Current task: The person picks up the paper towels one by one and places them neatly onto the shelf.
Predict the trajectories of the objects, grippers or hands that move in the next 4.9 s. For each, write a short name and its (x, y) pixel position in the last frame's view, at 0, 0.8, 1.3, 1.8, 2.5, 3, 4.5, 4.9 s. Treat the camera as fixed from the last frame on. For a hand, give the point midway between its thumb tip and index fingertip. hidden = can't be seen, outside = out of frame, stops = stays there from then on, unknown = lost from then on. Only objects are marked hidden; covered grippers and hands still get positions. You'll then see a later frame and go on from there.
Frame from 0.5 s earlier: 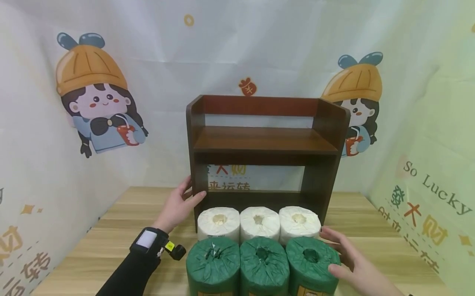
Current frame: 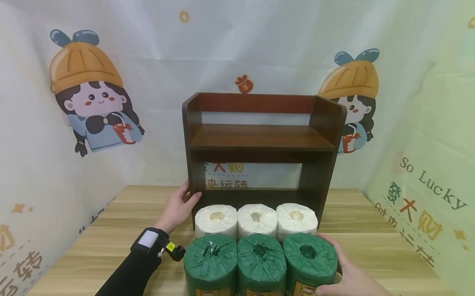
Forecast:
green-wrapped paper roll: (310, 266) (311, 266) (314, 266) (319, 263) (322, 250) (317, 232) (314, 156) (312, 134)
right hand: (305, 248) (300, 252) (305, 251) (312, 246) (314, 233) (309, 216) (309, 147) (306, 128)

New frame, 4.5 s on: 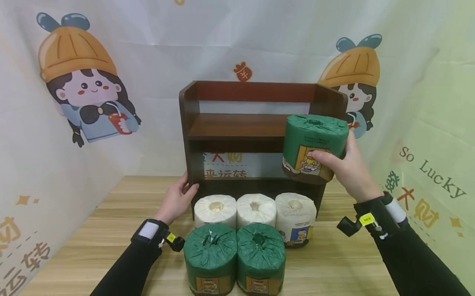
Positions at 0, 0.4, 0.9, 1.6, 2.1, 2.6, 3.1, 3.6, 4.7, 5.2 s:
green-wrapped paper roll: (315, 147) (313, 124) (308, 118) (306, 112) stops
right hand: (309, 138) (307, 118) (302, 114) (304, 114) (305, 112) (304, 116) (296, 146) (278, 196) (260, 248) (259, 247)

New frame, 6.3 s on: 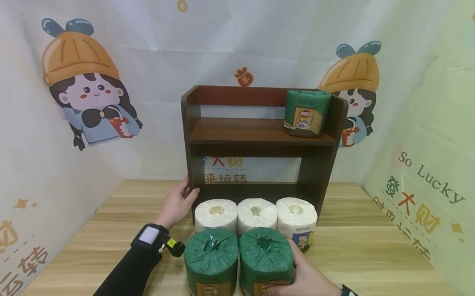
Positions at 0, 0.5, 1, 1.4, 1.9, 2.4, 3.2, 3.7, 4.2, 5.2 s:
green-wrapped paper roll: (266, 264) (266, 263) (267, 261) (271, 251) (269, 210) (270, 163) (268, 125) (267, 119) (266, 114) (265, 112)
right hand: (262, 252) (263, 250) (265, 246) (267, 236) (264, 199) (266, 160) (264, 125) (266, 121) stops

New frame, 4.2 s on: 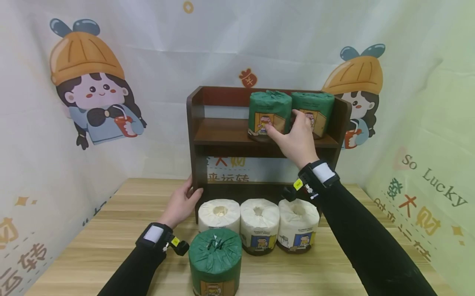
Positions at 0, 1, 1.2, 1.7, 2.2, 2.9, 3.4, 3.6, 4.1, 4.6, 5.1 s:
right hand: (271, 121) (273, 121) (274, 124) (275, 145) (250, 197) (225, 243) (220, 250) (220, 252) (219, 253) (220, 253) (224, 245)

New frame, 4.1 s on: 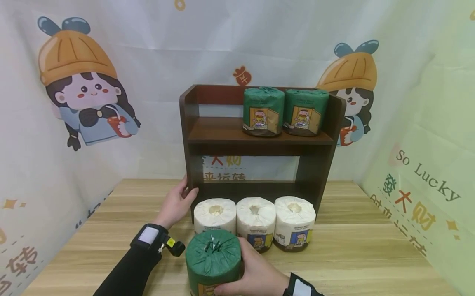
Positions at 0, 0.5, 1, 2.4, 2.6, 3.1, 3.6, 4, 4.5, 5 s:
green-wrapped paper roll: (214, 266) (215, 266) (218, 260) (228, 191) (228, 179) (227, 148) (227, 130) (226, 125) (223, 120) (220, 115)
right hand: (215, 253) (216, 253) (219, 245) (229, 180) (229, 169) (229, 140) (229, 124) (231, 120) (229, 118) (224, 127)

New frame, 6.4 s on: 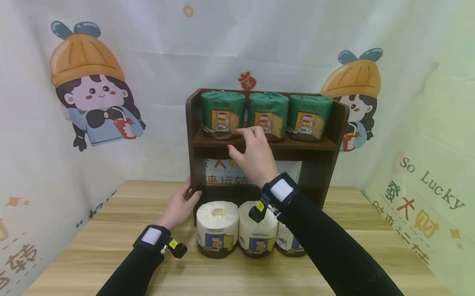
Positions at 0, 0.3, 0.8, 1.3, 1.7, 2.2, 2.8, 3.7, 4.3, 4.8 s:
white-wrapped paper roll: (217, 229) (217, 229) (217, 229) (217, 229) (217, 229) (217, 229) (217, 227) (217, 227) (215, 215) (223, 209)
left hand: (196, 179) (197, 178) (196, 179) (195, 185) (212, 200) (209, 209) (210, 217) (211, 220) (210, 208) (215, 204)
right hand: (228, 140) (229, 143) (237, 156) (270, 160) (312, 161) (310, 176) stops

